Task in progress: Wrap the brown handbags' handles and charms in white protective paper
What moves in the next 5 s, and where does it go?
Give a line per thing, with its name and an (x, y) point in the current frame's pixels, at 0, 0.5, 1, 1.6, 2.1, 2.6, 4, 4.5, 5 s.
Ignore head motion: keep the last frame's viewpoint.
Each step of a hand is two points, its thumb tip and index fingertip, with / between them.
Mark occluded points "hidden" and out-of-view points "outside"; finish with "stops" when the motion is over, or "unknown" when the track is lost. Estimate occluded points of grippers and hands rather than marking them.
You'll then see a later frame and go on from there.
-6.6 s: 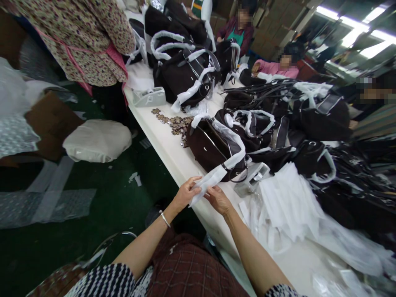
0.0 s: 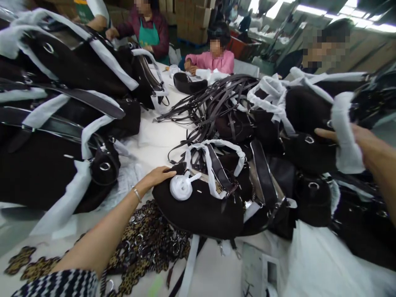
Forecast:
brown handbag with wide leather strap: (201, 202) (198, 227) hidden outside outside outside outside hidden outside
white protective paper strip: (348, 147) (341, 153) stops
left hand: (175, 172)/(172, 172) (164, 201)/(168, 196) unknown
right hand: (322, 126)/(330, 131) outside outside outside outside outside outside unknown

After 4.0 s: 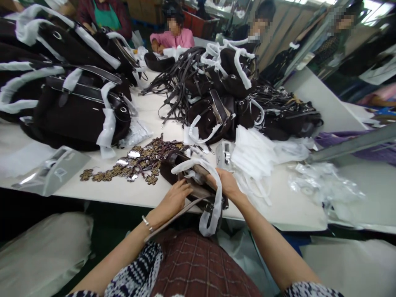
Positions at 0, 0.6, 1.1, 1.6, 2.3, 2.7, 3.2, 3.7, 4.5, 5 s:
brown handbag with wide leather strap: (195, 180) (201, 174) (193, 176) (190, 171) (196, 179) (191, 179) (186, 178) (180, 164) (195, 161) (195, 161)
left hand: (185, 196)/(194, 188) (186, 152)/(192, 153) (160, 154)/(163, 155) (173, 161)/(175, 162) (219, 219)/(219, 217) (220, 212)/(222, 211) (188, 195)/(191, 181) (196, 200)/(198, 189) unknown
right hand: (210, 176)/(211, 179) (217, 165)/(215, 170) (199, 172)/(199, 162) (206, 133)/(204, 126) (215, 181)/(215, 186) (253, 167)/(239, 170) (215, 88)/(228, 97) (195, 104)/(203, 100) (173, 130)/(159, 120) (250, 154)/(249, 153)

